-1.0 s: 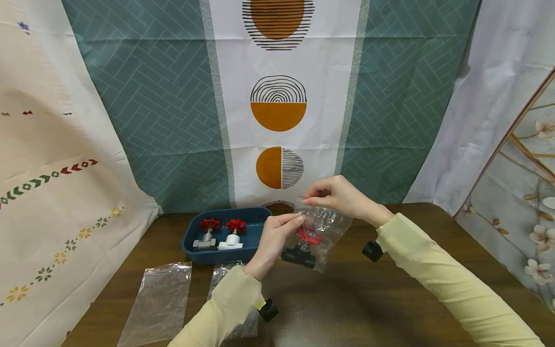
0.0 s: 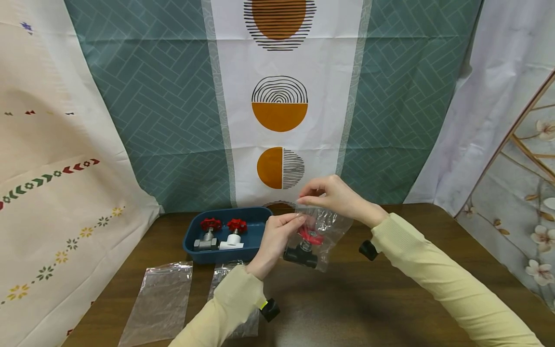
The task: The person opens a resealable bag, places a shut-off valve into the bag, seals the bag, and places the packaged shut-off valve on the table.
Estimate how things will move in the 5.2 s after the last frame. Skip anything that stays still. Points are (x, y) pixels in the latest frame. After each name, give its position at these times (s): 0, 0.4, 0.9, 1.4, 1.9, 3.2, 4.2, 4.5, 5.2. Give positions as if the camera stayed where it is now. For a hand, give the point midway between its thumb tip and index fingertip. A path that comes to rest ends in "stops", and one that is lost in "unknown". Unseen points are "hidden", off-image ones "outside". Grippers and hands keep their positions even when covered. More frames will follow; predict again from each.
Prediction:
clear zip bag containing black valve: (313, 237) (315, 235) (314, 236) (311, 232) (313, 230) (386, 228) (405, 235) (399, 233) (397, 233)
left hand: (304, 219) (306, 217) (305, 216) (301, 214) (305, 214) (291, 266) (265, 268) (254, 267) (236, 267)
right hand: (298, 204) (300, 203) (301, 197) (318, 206) (321, 204) (388, 204) (395, 210) (392, 208) (389, 211)

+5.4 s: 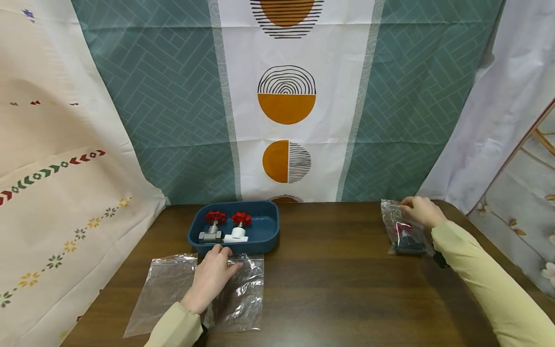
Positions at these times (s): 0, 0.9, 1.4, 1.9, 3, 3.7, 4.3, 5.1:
clear zip bag: (238, 292) (239, 292) (238, 297) (241, 295) (277, 269) (289, 262) (296, 261) (302, 241)
left hand: (234, 263) (228, 275) (228, 268) (239, 271) (274, 240) (286, 234) (295, 235) (301, 223)
right hand: (399, 207) (395, 206) (407, 197) (415, 209) (407, 196) (338, 207) (313, 231) (313, 218)

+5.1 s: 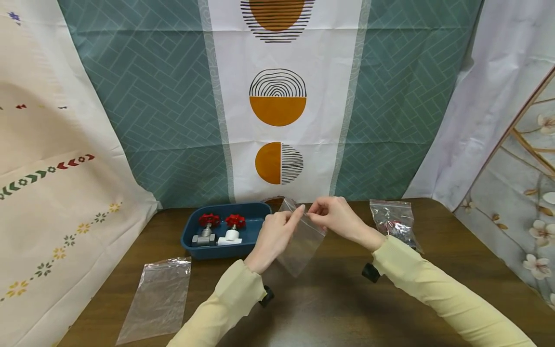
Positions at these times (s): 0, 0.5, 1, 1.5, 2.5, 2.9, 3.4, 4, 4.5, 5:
clear zip bag: (297, 238) (305, 219) (305, 229) (309, 231) (309, 244) (310, 251) (300, 259) (276, 266) (254, 259) (237, 256)
left hand: (296, 222) (292, 233) (295, 233) (304, 228) (314, 227) (313, 233) (301, 239) (277, 242) (252, 235) (235, 233)
right hand: (308, 216) (323, 202) (321, 204) (318, 203) (311, 210) (308, 213) (307, 203) (282, 202) (254, 210) (243, 212)

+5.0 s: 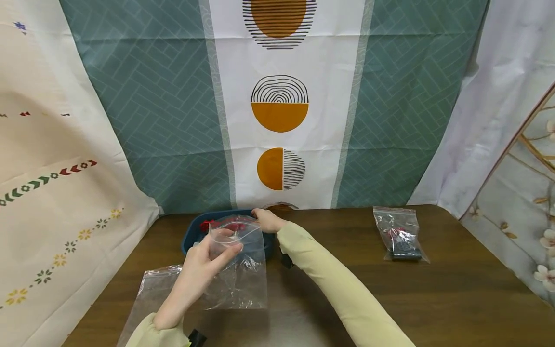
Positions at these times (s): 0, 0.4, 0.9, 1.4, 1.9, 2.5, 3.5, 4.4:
clear zip bag: (237, 265) (237, 266) (239, 268) (236, 268) (236, 265) (235, 262) (240, 262) (263, 263)
white valve with red handwheel: (234, 234) (234, 234) (234, 234) (234, 234) (233, 235) (231, 235) (235, 220) (274, 199)
left hand: (235, 241) (235, 241) (236, 244) (234, 243) (234, 239) (232, 236) (237, 236) (263, 238)
right hand: (245, 218) (234, 227) (228, 234) (234, 231) (230, 233) (212, 233) (230, 212) (271, 188)

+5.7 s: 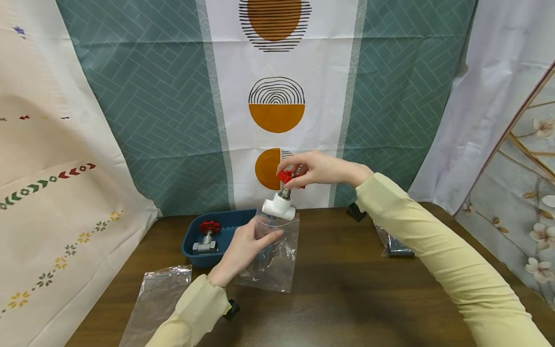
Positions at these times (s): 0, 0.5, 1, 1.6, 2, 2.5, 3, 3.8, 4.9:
clear zip bag: (271, 253) (283, 252) (289, 250) (292, 249) (295, 245) (292, 235) (293, 234) (298, 224) (305, 233)
white valve with red handwheel: (283, 197) (289, 212) (292, 224) (295, 236) (295, 236) (290, 231) (290, 232) (301, 234) (306, 246)
left hand: (273, 229) (283, 229) (289, 226) (294, 227) (295, 223) (286, 216) (290, 216) (298, 222) (298, 221)
right hand: (280, 182) (280, 198) (283, 211) (287, 221) (287, 221) (288, 196) (306, 212) (308, 198) (319, 196)

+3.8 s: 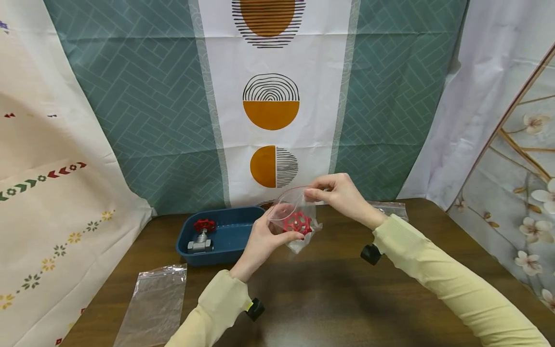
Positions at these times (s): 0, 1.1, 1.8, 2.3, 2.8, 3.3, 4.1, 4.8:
clear zip bag: (293, 222) (300, 231) (297, 227) (296, 226) (298, 228) stops
white valve with red handwheel: (297, 231) (302, 243) (299, 239) stops
right hand: (303, 195) (314, 193) (314, 189) (315, 188) (315, 190) (312, 195) stops

